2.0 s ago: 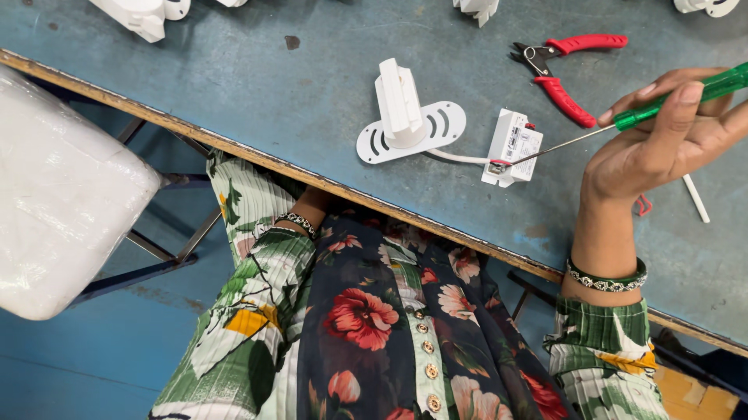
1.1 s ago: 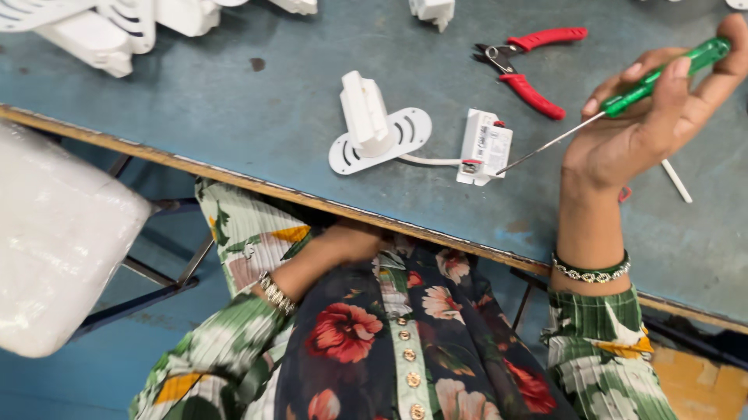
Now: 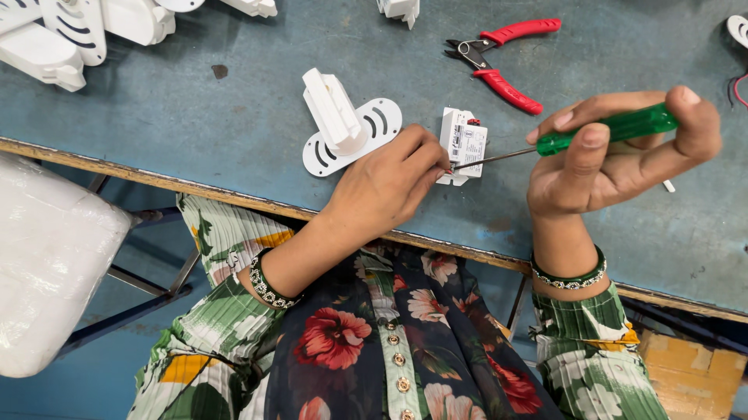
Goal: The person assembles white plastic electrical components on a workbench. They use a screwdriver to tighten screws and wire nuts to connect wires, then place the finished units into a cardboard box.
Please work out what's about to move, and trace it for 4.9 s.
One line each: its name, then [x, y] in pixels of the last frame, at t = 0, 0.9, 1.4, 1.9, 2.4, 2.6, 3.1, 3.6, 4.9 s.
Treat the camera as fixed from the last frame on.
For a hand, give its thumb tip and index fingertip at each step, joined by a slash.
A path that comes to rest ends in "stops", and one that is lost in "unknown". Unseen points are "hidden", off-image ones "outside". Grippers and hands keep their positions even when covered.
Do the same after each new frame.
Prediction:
green-handled screwdriver: [567, 140] [545, 181] [542, 193] [532, 203] [529, 196] [530, 197] [653, 138] [513, 84] [513, 84]
white track adapter with oval plate: [342, 123] [346, 117] [345, 118] [344, 120] [349, 130] [349, 136] [364, 141] [364, 141] [372, 139]
white LED driver box: [464, 146] [464, 146] [464, 146] [464, 146] [464, 146] [464, 146] [464, 146] [464, 146] [516, 124]
left hand: [438, 175]/[440, 163] [442, 175]/[438, 158] [446, 177]/[440, 162] [442, 178]/[436, 167] [440, 191]/[446, 178] [442, 195]/[450, 179] [444, 221]/[464, 201] [440, 293]/[441, 283] [350, 219]/[351, 208]
right hand: [594, 133]/[678, 95] [559, 179]/[630, 167] [557, 200]/[629, 195] [538, 200]/[605, 209] [524, 189]/[593, 199] [528, 188]/[597, 199] [643, 93]/[723, 46] [513, 86]/[524, 62] [506, 148]/[508, 141]

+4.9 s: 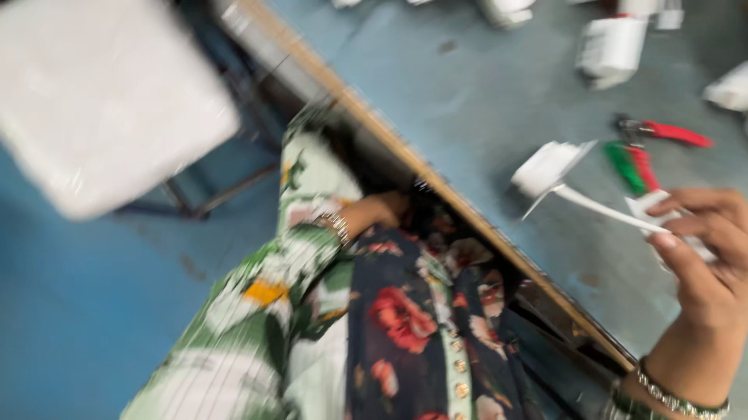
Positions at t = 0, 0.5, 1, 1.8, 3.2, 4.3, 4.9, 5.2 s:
white LED driver box: [612, 49] [612, 49] [612, 49] [612, 49] [612, 49] [629, 50] [618, 218] [626, 211]
left hand: [398, 230]/[401, 222] [417, 215]/[426, 205] [429, 213]/[440, 204] [403, 202]/[412, 198] [413, 175]/[420, 157] [392, 186]/[395, 168] [409, 172]/[414, 150] [399, 195]/[404, 171]

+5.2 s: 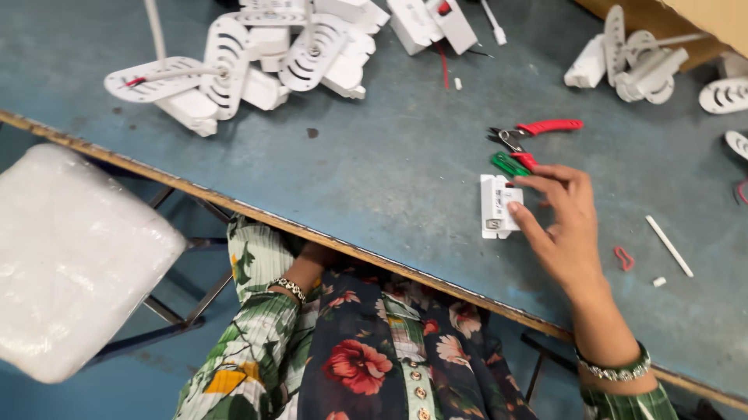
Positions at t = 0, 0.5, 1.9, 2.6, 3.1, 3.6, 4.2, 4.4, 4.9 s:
red-handled wire cutters: [526, 141] [526, 141] [526, 141] [526, 141] [526, 141] [536, 148] [489, 170] [489, 170] [482, 176]
white track adapter with oval plate: [269, 23] [269, 23] [403, 134] [393, 133] [392, 133] [392, 131] [374, 129] stops
left hand: [359, 245]/[357, 222] [386, 271]/[404, 265] [462, 188]/[464, 178] [476, 179]/[464, 173] [469, 173]/[469, 167] [459, 162]/[465, 154] [429, 148]/[443, 142] [427, 150]/[441, 145] [431, 152]/[441, 151]
right hand: [514, 207]/[521, 183] [522, 212]/[530, 193] [479, 191]/[491, 195] [495, 196]/[503, 180] [560, 173]/[589, 130] [534, 185]/[564, 125] [496, 184]/[509, 147] [496, 186]/[500, 147] [482, 195]/[492, 152]

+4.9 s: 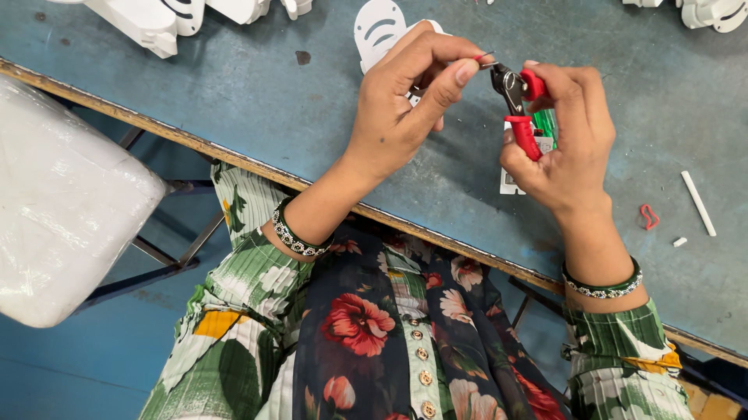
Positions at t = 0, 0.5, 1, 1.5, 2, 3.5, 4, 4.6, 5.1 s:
red-handled wire cutters: [521, 105] [520, 108] [520, 109] [518, 111] [537, 105] [524, 118] [567, 99] [586, 67] [586, 67]
white track adapter with oval plate: [388, 39] [388, 38] [387, 38] [386, 38] [387, 39] [392, 41] [392, 41] [397, 46] [402, 48]
left hand: [467, 68]/[477, 68] [468, 72]/[478, 69] [470, 78]/[483, 70] [470, 78]/[482, 67] [471, 79]/[484, 69] [475, 90]/[491, 70] [476, 88]/[485, 77] [483, 99]/[481, 92] [492, 123]/[485, 113]
right hand: [512, 130]/[535, 75] [511, 134]/[529, 81] [510, 136]/[526, 83] [507, 135]/[523, 95] [524, 128]/[539, 94] [514, 134]/[534, 98] [543, 124]/[561, 82] [515, 119]/[532, 105] [495, 124]/[511, 120]

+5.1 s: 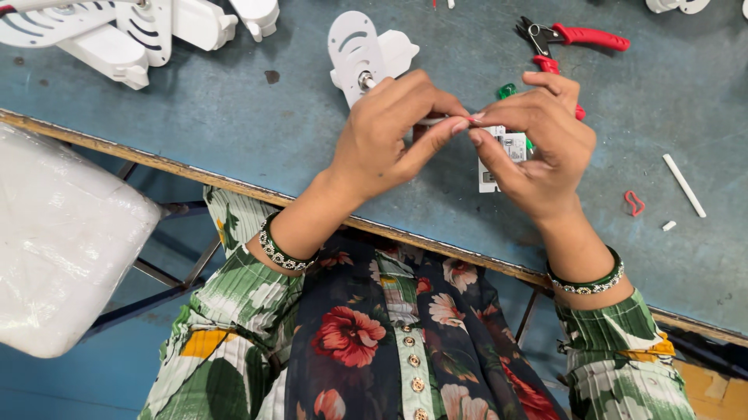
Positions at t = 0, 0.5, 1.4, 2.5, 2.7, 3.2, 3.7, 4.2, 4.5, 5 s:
green-handled screwdriver: [524, 138] [524, 138] [524, 138] [681, 92] outside outside outside outside outside outside
white track adapter with oval plate: [367, 61] [420, 79] [443, 82] [452, 112] [453, 115] stops
left hand: [463, 126]/[456, 116] [492, 140]/[499, 126] [495, 163]/[499, 148] [488, 190]/[489, 184] stops
right hand: [470, 125]/[484, 121] [514, 130]/[528, 129] [510, 163]/[517, 149] [578, 106]/[591, 71] [676, 101]/[705, 81] [670, 131]/[691, 99] [651, 135]/[670, 105] [645, 137]/[667, 108] [644, 139]/[665, 111] [642, 144]/[661, 117]

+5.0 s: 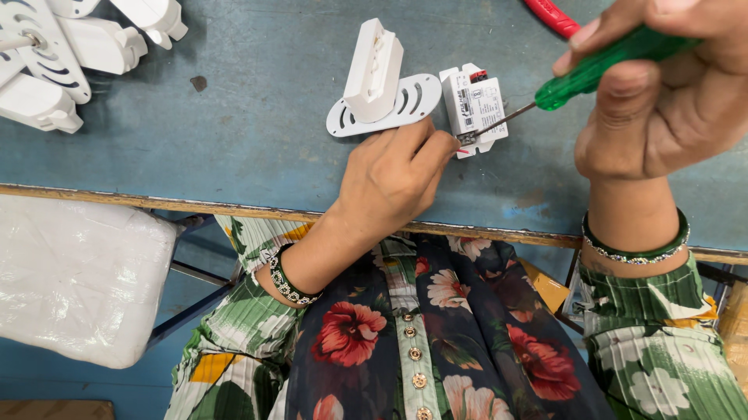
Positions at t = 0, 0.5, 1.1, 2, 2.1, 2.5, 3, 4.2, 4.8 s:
green-handled screwdriver: [575, 82] [580, 88] [551, 117] [550, 183] [555, 169] [613, 128] [598, 123] [573, 157] [566, 152]
left hand: [449, 152]/[447, 147] [449, 153]/[448, 148] [450, 153]/[448, 148] [451, 151]/[453, 148] [452, 152]/[454, 149] [463, 160]/[463, 150] [454, 155]/[451, 147] [458, 154]/[445, 145] [452, 152]/[442, 142]
right hand: [620, 55]/[646, 2] [619, 67]/[643, 17] [586, 120]/[605, 79] [517, 233]/[526, 206] [545, 201]/[551, 174] [724, 151]/[651, 100] [699, 137]/[637, 91] [546, 175]/[575, 145] [589, 156]/[593, 138]

